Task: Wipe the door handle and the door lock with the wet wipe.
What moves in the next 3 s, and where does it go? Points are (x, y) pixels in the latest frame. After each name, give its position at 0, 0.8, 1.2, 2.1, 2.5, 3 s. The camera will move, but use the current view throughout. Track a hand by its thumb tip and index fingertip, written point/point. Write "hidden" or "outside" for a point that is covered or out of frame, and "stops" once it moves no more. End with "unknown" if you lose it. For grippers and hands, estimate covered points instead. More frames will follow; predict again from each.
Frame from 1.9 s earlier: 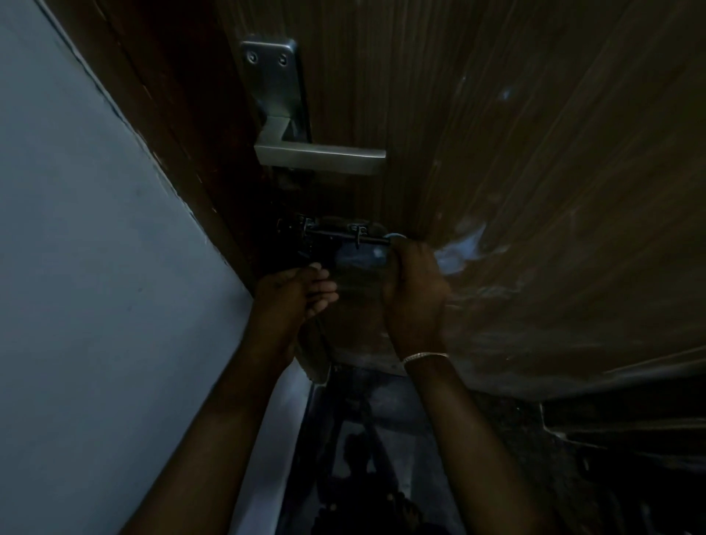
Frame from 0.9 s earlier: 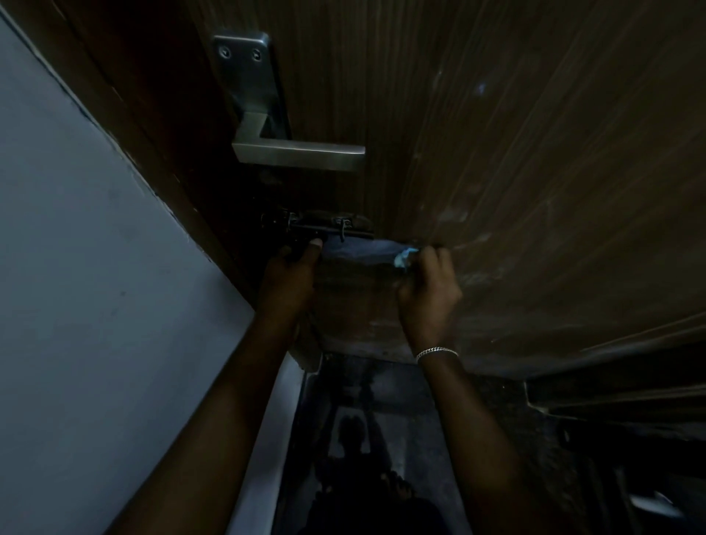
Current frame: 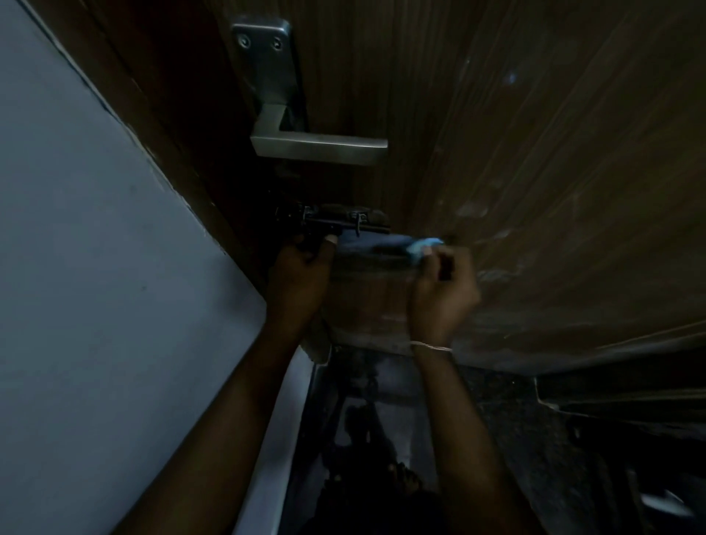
crumpled blue wet wipe: (424, 248) (368, 246) (376, 252) (457, 232) (431, 270) (370, 261)
left hand: (332, 234)/(315, 231) (316, 256)/(309, 233) (317, 259)/(311, 234) (318, 256)/(305, 233) (319, 257)/(308, 233) (313, 264)/(315, 236)
right hand: (435, 253)/(432, 254) (379, 250)/(376, 253) (391, 258)/(389, 259) (463, 234)/(470, 233) (437, 276)/(445, 269) (377, 269)/(374, 265)

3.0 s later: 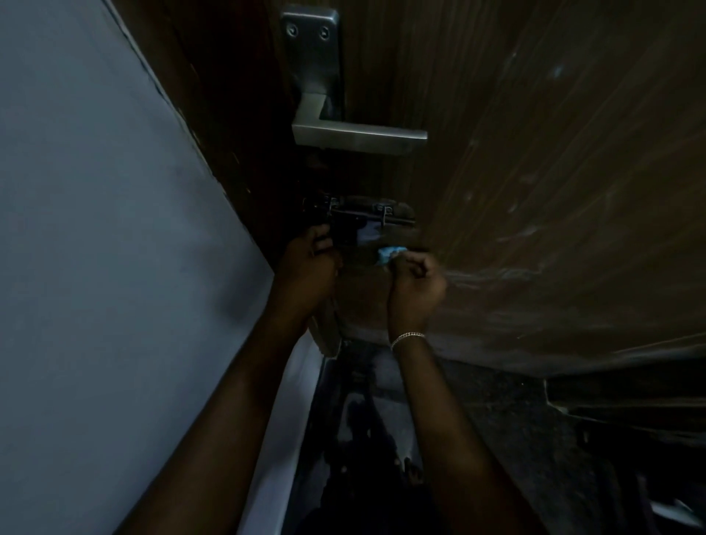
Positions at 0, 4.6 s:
left hand: (336, 255)/(339, 227) (335, 252)/(334, 253)
right hand: (397, 263)/(395, 259) (378, 240)/(390, 232)

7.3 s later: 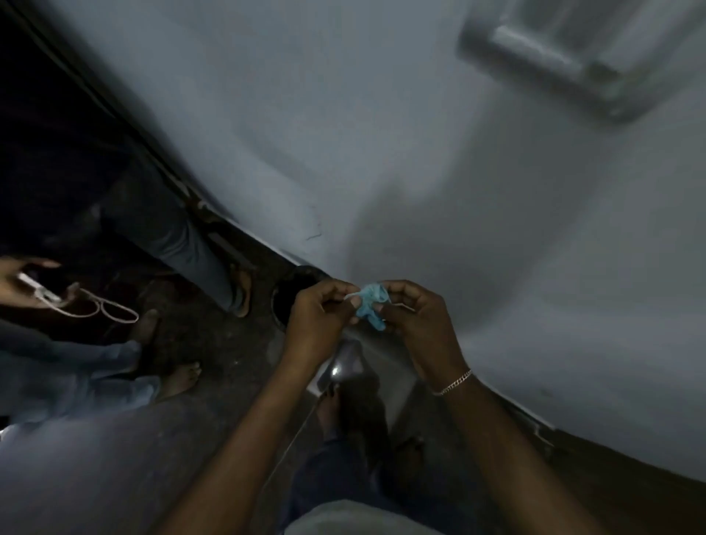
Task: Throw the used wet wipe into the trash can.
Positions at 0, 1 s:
crumpled blue wet wipe: (372, 303) (298, 298)
left hand: (354, 300)/(356, 298) (287, 316)/(281, 313)
right hand: (378, 306)/(377, 294) (324, 309)/(322, 304)

